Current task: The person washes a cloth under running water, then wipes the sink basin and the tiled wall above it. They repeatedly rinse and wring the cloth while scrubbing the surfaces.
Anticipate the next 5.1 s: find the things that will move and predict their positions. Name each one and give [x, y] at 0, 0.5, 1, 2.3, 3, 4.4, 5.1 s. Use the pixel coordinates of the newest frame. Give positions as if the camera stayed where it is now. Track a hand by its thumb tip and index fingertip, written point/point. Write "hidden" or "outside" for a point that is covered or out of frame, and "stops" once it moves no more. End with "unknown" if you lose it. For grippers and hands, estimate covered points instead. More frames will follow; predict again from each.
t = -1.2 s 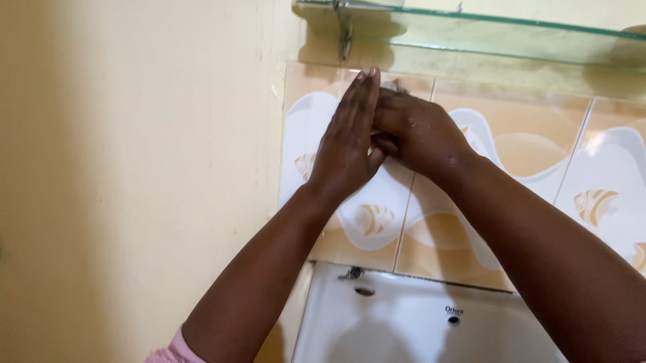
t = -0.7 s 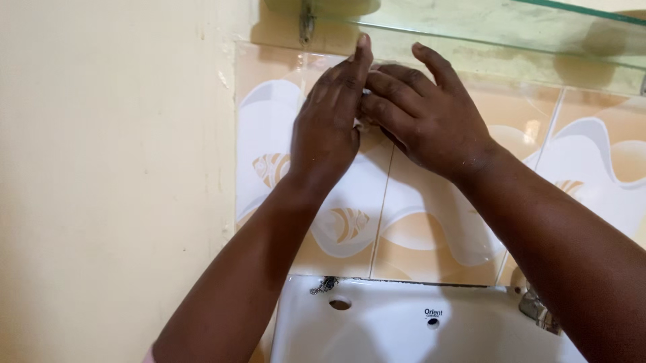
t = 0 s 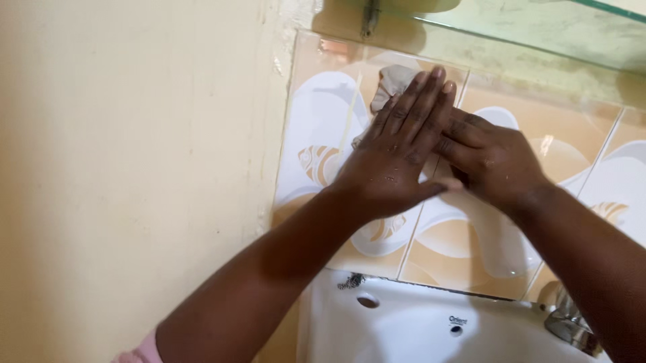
beige cleaning cloth: [396, 99] [413, 79] hidden hidden [453, 88] [360, 47] [324, 55]
left hand: [461, 184]/[456, 86] [384, 108]/[406, 62] [387, 92]/[390, 70] unknown
right hand: [440, 162]/[428, 133] [436, 109]/[414, 97] [427, 93]/[412, 82] [390, 166]/[398, 97] [385, 290]/[379, 195] [383, 259]/[347, 177] [386, 247]/[347, 175]

